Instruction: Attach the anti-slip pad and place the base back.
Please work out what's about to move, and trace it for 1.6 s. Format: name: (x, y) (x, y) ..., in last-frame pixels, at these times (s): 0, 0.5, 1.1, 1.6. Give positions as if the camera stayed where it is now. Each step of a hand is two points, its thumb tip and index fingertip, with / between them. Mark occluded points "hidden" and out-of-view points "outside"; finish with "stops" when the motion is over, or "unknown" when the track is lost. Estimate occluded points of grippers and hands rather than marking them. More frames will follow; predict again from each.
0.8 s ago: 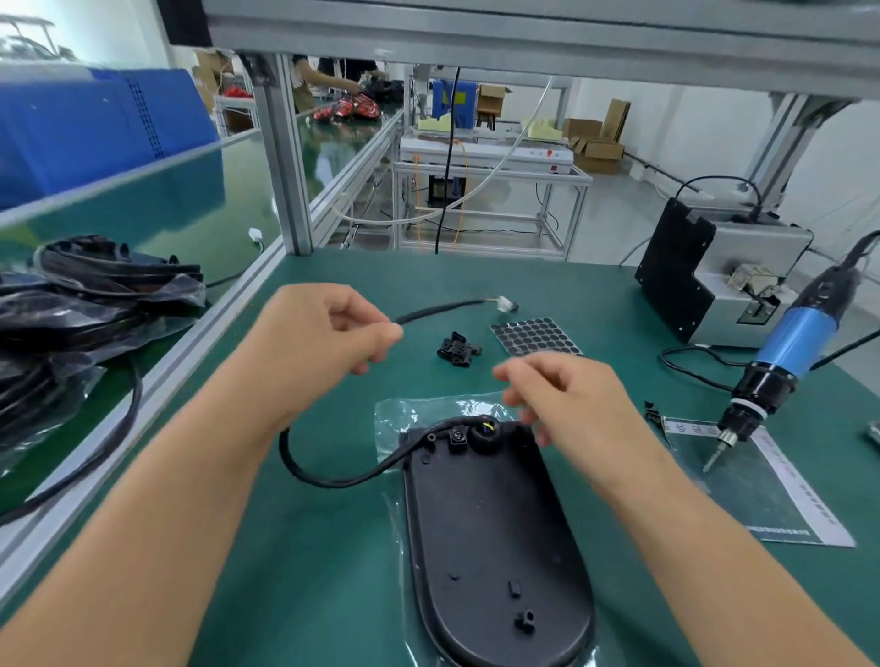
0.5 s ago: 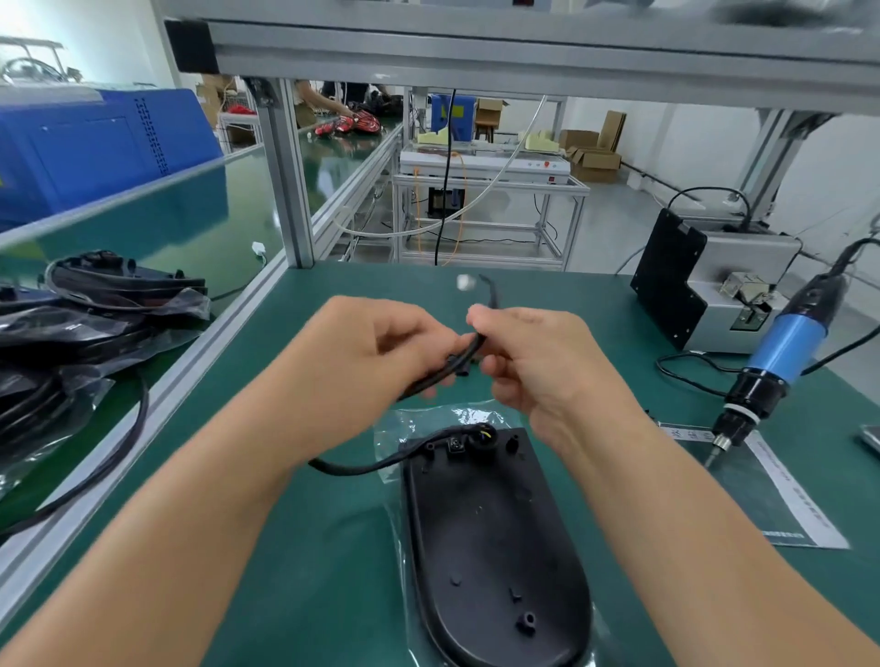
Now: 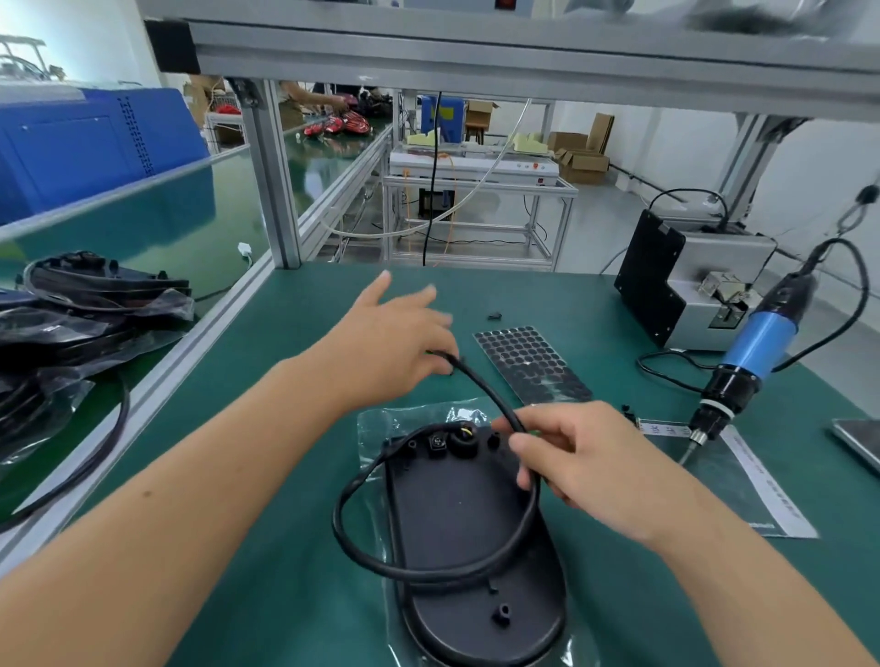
black oval base with clear plastic sleeve: (470, 539) (467, 539) (371, 421) (245, 330)
black cable with white connector: (433, 575) (432, 579) (376, 470) (273, 365)
left hand: (452, 358)/(464, 352) (394, 405)/(368, 459) (372, 410)/(313, 347) (229, 324)/(151, 273)
right hand: (513, 434)/(491, 442) (501, 444)/(504, 437) (431, 357)/(427, 406) (378, 325)/(352, 353)

